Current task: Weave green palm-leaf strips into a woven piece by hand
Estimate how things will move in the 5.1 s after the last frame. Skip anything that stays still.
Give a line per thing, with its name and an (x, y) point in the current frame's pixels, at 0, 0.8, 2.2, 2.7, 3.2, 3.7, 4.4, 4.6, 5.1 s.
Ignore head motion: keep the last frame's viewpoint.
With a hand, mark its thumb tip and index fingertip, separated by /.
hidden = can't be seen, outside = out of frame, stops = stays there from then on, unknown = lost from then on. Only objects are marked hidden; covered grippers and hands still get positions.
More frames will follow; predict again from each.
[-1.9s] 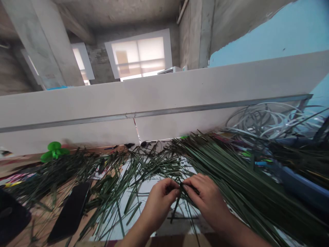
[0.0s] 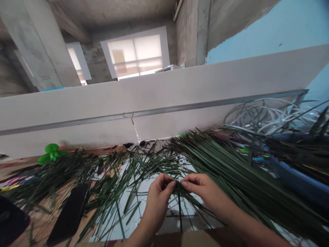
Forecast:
left hand: (177, 182)/(175, 185) (180, 186)/(178, 193) (174, 190)/(177, 190) (173, 191)/(177, 191) (174, 190)/(177, 192) (175, 190)/(179, 192) (165, 176)/(167, 177) (172, 180)/(174, 180) (181, 186)/(183, 183)
right hand: (180, 184)/(180, 190) (182, 182)/(181, 186) (180, 186)/(180, 193) (182, 180)/(189, 197) (179, 189)/(180, 193) (180, 187)/(181, 193) (182, 178)/(183, 183) (179, 182)/(182, 188) (180, 185)/(181, 190)

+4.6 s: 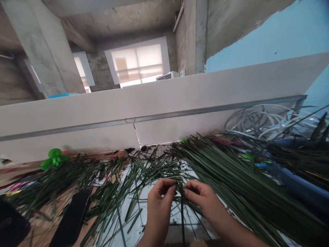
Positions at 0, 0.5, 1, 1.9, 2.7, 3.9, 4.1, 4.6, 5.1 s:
woven palm-leaf piece: (181, 189) (184, 191) (179, 192) (177, 195) (176, 194) (181, 193) (181, 192) (180, 196) (179, 195)
left hand: (175, 186)/(176, 186) (183, 192)/(185, 189) (174, 186)/(175, 184) (171, 190)/(174, 186) (173, 189)/(174, 187) (183, 205)/(186, 195) (184, 201)/(184, 191) (183, 187)/(177, 194) (182, 186)/(176, 191)
right hand: (181, 188)/(185, 195) (182, 191)/(184, 196) (180, 191)/(181, 197) (180, 194)/(182, 201) (179, 195)/(181, 202) (183, 187)/(182, 191) (183, 187)/(183, 191) (181, 190)/(183, 199) (181, 190)/(180, 194)

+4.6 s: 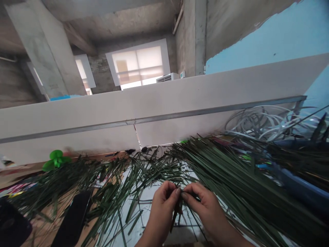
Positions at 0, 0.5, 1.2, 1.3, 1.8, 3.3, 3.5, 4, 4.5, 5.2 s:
left hand: (183, 188)/(178, 196) (183, 187)/(176, 192) (181, 188)/(177, 194) (182, 188)/(177, 194) (186, 196)/(178, 193) (177, 193)/(178, 196) (175, 191)/(177, 195) (174, 194)/(178, 196) (176, 196)/(180, 198) (177, 192)/(178, 197)
right hand: (182, 191)/(183, 200) (181, 191)/(181, 195) (182, 191)/(181, 197) (181, 192)/(180, 197) (183, 191)/(183, 194) (183, 193)/(184, 192) (183, 195)/(184, 195) (183, 197)/(184, 201) stops

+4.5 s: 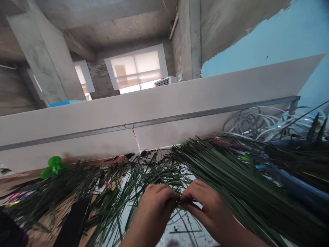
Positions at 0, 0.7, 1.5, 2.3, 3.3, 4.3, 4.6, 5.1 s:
left hand: (175, 201)/(179, 203) (176, 197)/(177, 202) (175, 195)/(177, 201) (178, 195)/(175, 200) (176, 194)/(174, 200) (174, 199)/(177, 205) stops
right hand: (184, 201)/(185, 208) (183, 200)/(186, 206) (183, 197)/(180, 200) (181, 199)/(183, 201) (181, 202)/(183, 208) (180, 204)/(183, 205) (181, 201)/(183, 206) (183, 198)/(180, 197)

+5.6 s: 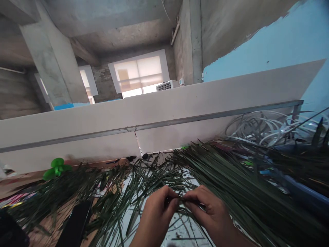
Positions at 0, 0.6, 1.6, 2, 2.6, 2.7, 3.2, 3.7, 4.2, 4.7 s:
woven palm-leaf piece: (181, 201) (183, 198) (181, 200) (180, 203) (180, 208) (180, 208) (181, 206) stops
left hand: (177, 200)/(178, 204) (167, 186)/(171, 197) (178, 195)/(178, 193) (181, 200)/(177, 189) (175, 206)/(174, 202) (176, 208)/(174, 201) (175, 199)/(174, 200) (180, 202)/(175, 199) (178, 197)/(177, 199) (177, 200)/(177, 198)
right hand: (186, 200)/(183, 203) (184, 195)/(185, 196) (182, 200)/(184, 201) (181, 203)/(185, 206) (182, 207)/(185, 212) (182, 207)/(184, 212) (183, 205)/(184, 211) (185, 206)/(187, 212) (184, 203)/(186, 208) (183, 202)/(186, 206)

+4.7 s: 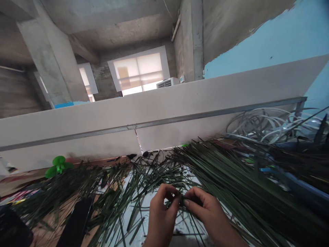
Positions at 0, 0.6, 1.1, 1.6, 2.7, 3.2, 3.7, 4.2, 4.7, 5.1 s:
left hand: (177, 197)/(177, 195) (176, 197)/(178, 197) (176, 198)/(178, 195) (177, 198)/(178, 201) (179, 198)/(180, 205) (180, 202)/(181, 208) (180, 201)/(180, 200) stops
right hand: (184, 199)/(186, 203) (183, 200)/(186, 202) (184, 199)/(186, 202) (183, 200)/(186, 203) (185, 200)/(187, 200) (184, 202)/(186, 203) (184, 202)/(186, 203) (184, 199)/(185, 198) (187, 193)/(188, 194) (184, 198)/(186, 198)

